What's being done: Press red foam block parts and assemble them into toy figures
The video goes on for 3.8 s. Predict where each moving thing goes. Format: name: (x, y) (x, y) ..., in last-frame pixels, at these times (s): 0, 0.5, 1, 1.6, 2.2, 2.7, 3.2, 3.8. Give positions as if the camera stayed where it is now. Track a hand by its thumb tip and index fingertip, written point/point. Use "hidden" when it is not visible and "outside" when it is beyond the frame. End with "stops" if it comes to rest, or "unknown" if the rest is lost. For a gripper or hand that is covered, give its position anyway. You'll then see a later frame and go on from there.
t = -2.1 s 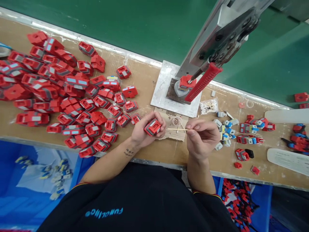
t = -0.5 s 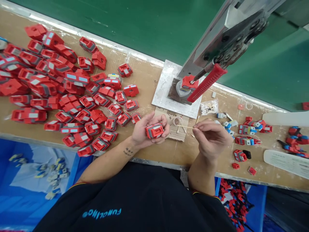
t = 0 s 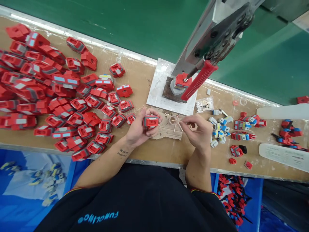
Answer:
red toy body block: (151, 122) (155, 126) (153, 125) (151, 120) (160, 120) (158, 121) (158, 123) (156, 127)
thin wooden stick: (178, 121) (164, 129) (169, 128) (192, 121) stops
white, blue and yellow toy part: hidden hidden hidden hidden (182, 132) (164, 127) (162, 129) (159, 134)
left hand: (153, 102)/(156, 117) (155, 104)/(161, 122) (153, 102)/(160, 120) (143, 100)/(155, 113) (157, 114)/(162, 114) (167, 136)/(166, 117) (167, 135)/(164, 118) (168, 141)/(163, 121)
right hand: (179, 121)/(179, 125) (167, 130)/(170, 133) (177, 129)/(181, 134) (220, 120)/(220, 118) (180, 136)/(184, 125) (166, 130)/(165, 121) (163, 133)/(159, 131) (160, 140)/(154, 142)

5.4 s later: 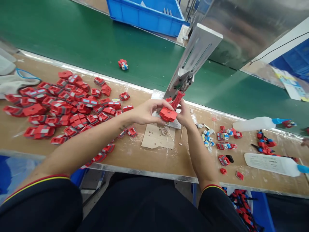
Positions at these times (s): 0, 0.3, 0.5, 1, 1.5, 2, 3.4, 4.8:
red toy body block: (168, 115) (193, 98) (230, 21) (217, 40) (161, 99) (170, 104) stops
white, blue and yellow toy part: hidden (186, 117) (223, 49) (199, 65) hidden hidden hidden hidden
red toy figure with blue and white head: hidden hidden (172, 102) (199, 110) (194, 96) (206, 84) stops
red-handled press lever: (177, 100) (206, 84) outside (217, 29) (217, 29) (232, 32) (184, 103) (182, 102)
left hand: (168, 126)/(172, 112) (196, 114)/(200, 84) (208, 31)/(229, 12) (217, 64)/(201, 38) (161, 107)/(160, 98) (168, 109)/(171, 102) (169, 108)/(173, 101) (169, 108)/(173, 100)
right hand: (168, 109)/(171, 99) (166, 105)/(168, 98) (167, 106)/(171, 99) (203, 109)/(200, 105) (195, 92)/(196, 85) (215, 31)/outside (182, 111)/(191, 112) (180, 110)/(188, 111)

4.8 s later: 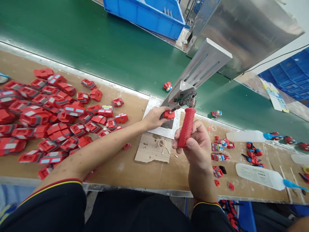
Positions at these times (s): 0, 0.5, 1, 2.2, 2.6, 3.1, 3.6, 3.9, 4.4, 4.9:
thin wooden stick: hidden hidden hidden hidden (163, 146) (180, 145) (164, 144) (166, 143) (167, 143) (165, 145)
red-handled press lever: (186, 128) (180, 127) (175, 118) stops
red toy body block: (121, 119) (121, 119) (121, 119) (124, 115) (147, 129) (155, 139) (156, 145) (157, 145) (152, 139) (154, 142)
left hand: (166, 119)/(171, 110) (165, 119)/(170, 111) (164, 120)/(169, 108) (128, 118)/(130, 112) (145, 126)/(149, 124) (157, 146)/(156, 133) (158, 151)/(160, 141) (158, 151)/(160, 140) (154, 144)/(154, 135) (154, 147)/(157, 140)
right hand: (184, 139)/(190, 133) (174, 137)/(181, 134) (173, 128)/(177, 127) (166, 147)/(165, 147) (162, 145)/(161, 147) (183, 147)/(185, 149) (170, 144)/(173, 147) (170, 144)/(173, 146) (165, 142)/(164, 146) (170, 146)/(173, 149)

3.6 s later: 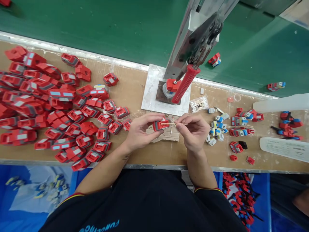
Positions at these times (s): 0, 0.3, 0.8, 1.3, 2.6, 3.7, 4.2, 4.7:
thin wooden stick: (169, 124) (172, 122) (174, 121) (169, 125) (188, 118) stops
red toy body block: (161, 125) (161, 125) (155, 118) (158, 122) (150, 115) (157, 127) (156, 127) (161, 127)
white, blue and yellow toy part: hidden hidden hidden hidden hidden (169, 132) (176, 131) (170, 133)
left hand: (164, 131)/(165, 119) (164, 131)/(165, 119) (158, 123)/(157, 114) (160, 126)/(161, 119) (153, 122)/(147, 106) (156, 126)/(162, 115) (155, 126)/(160, 118) (160, 130)/(162, 118)
right hand: (176, 123)/(181, 125) (177, 122)/(182, 125) (172, 121)/(172, 124) (177, 125)/(181, 128) (203, 125)/(204, 119) (161, 140)/(173, 128) (170, 141)/(176, 127) (173, 124)/(173, 129)

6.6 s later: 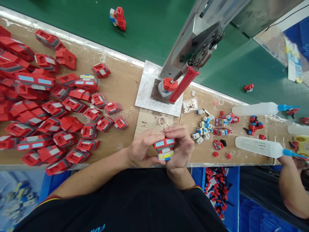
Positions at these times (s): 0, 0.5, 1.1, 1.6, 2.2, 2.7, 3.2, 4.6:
red toy body block: (169, 84) (169, 84) (169, 84) (169, 84) (162, 85) (159, 110) (164, 117) (215, 74)
white, blue and yellow toy part: hidden hidden hidden hidden hidden (163, 117) (165, 125) hidden
red-handled press lever: (183, 85) (183, 85) (183, 84) (204, 98) hidden hidden hidden hidden
red toy body block: (164, 144) (166, 138) (142, 69) (163, 66) (150, 67) (163, 85) (172, 93) (157, 86)
white, blue and yellow toy part: (166, 155) (166, 149) (144, 81) (164, 75) (151, 77) (163, 95) (167, 102) (157, 96)
left hand: (166, 167)/(167, 137) (166, 159)/(167, 131) (151, 92)/(140, 68) (172, 74)/(163, 61) (160, 78)/(150, 63) (167, 100)/(158, 80) (178, 109)/(165, 87) (163, 99)/(155, 79)
right hand: (191, 143)/(163, 139) (186, 133)/(164, 133) (175, 111)/(164, 99) (215, 134)/(187, 111) unknown

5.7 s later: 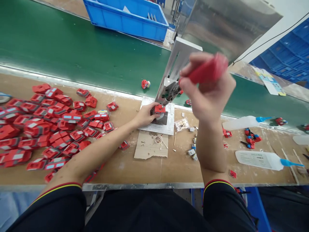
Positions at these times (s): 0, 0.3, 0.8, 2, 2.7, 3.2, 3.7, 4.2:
thin wooden stick: (175, 139) (175, 139) (175, 139) (175, 139) (175, 139) (162, 142) (162, 139) (157, 142)
red-handled press lever: (205, 71) (174, 122) (173, 118) (168, 117) (167, 110) stops
red toy body block: (124, 145) (124, 145) (124, 145) (124, 145) (124, 145) (127, 143) (146, 134) (149, 143)
left hand: (158, 115)/(161, 106) (159, 115)/(162, 106) (159, 115)/(161, 105) (158, 115)/(163, 107) (142, 120)/(150, 109) (130, 143)/(130, 140) (153, 140)/(150, 128) (156, 150)/(153, 140)
right hand: (176, 79)/(178, 60) (167, 120)/(162, 116) (172, 121)/(179, 119) (159, 126)/(168, 125) (184, 129)/(185, 128) (160, 143)/(159, 145) (163, 139)/(164, 141) (160, 142)/(164, 142)

